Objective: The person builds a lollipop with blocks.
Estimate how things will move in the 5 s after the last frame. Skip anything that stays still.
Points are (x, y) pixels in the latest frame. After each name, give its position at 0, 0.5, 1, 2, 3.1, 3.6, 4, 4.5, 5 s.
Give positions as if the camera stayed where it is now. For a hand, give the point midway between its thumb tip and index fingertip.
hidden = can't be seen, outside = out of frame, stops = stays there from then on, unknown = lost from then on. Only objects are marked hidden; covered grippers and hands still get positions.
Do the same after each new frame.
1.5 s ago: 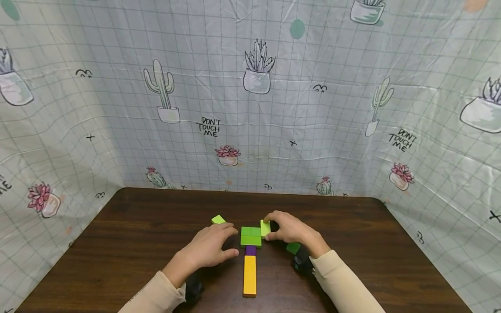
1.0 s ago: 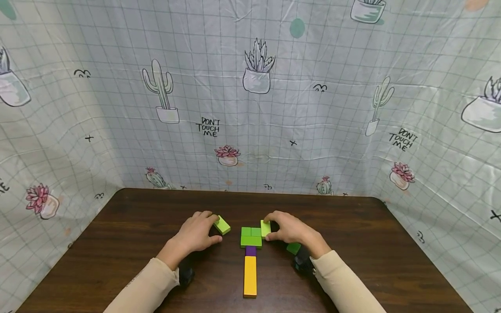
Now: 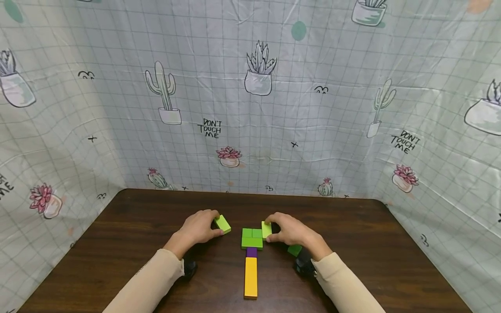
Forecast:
light green rectangular block: (223, 225) (228, 225) (235, 230) stops
left hand: (225, 224) (230, 225) (237, 227) stops
right hand: (267, 230) (267, 230) (267, 230) (267, 230) (276, 226) (282, 233) stops

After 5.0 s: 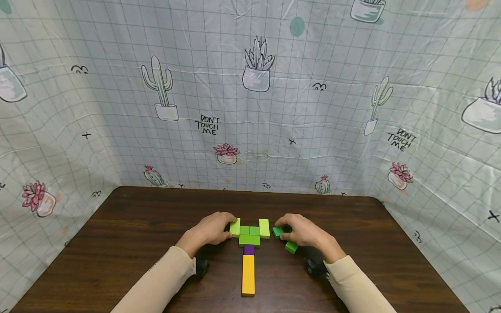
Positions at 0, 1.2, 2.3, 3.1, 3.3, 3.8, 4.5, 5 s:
dark green cube: (278, 232) (278, 231) (254, 220) (244, 222) stops
right hand: (279, 230) (278, 230) (256, 218) (246, 221) (246, 221) (246, 221) (246, 221) (261, 218)

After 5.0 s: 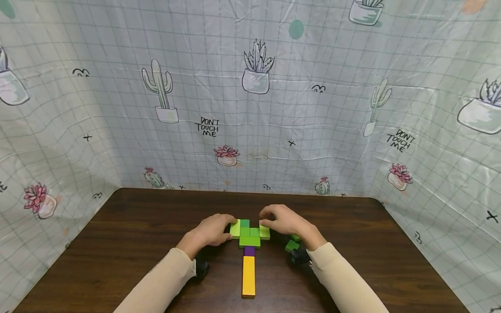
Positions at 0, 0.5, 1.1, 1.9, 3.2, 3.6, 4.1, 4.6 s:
green cube: (292, 247) (292, 247) (292, 247) (288, 248) (283, 246) stops
right hand: (262, 219) (278, 231) (286, 245) (286, 246) (284, 245) (281, 245) stops

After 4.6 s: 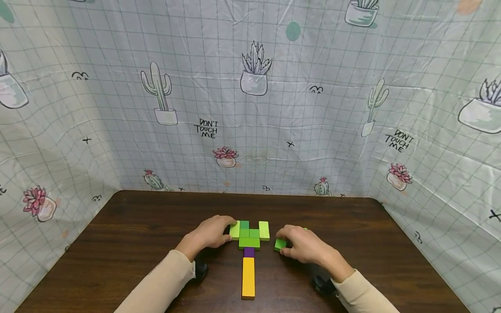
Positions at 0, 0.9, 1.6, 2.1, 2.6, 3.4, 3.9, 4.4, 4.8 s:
green cube: (280, 245) (266, 231) (258, 222) (253, 224) stops
right hand: (279, 243) (266, 228) (258, 220) (254, 221) (254, 222) (260, 222) (264, 228) (266, 228) (284, 230)

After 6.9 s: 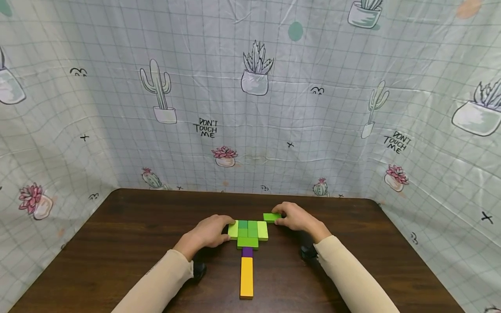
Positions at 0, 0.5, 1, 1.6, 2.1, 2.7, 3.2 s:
green rectangular block: (272, 217) (259, 214) (250, 215) stops
right hand: (275, 216) (263, 212) (254, 212) stops

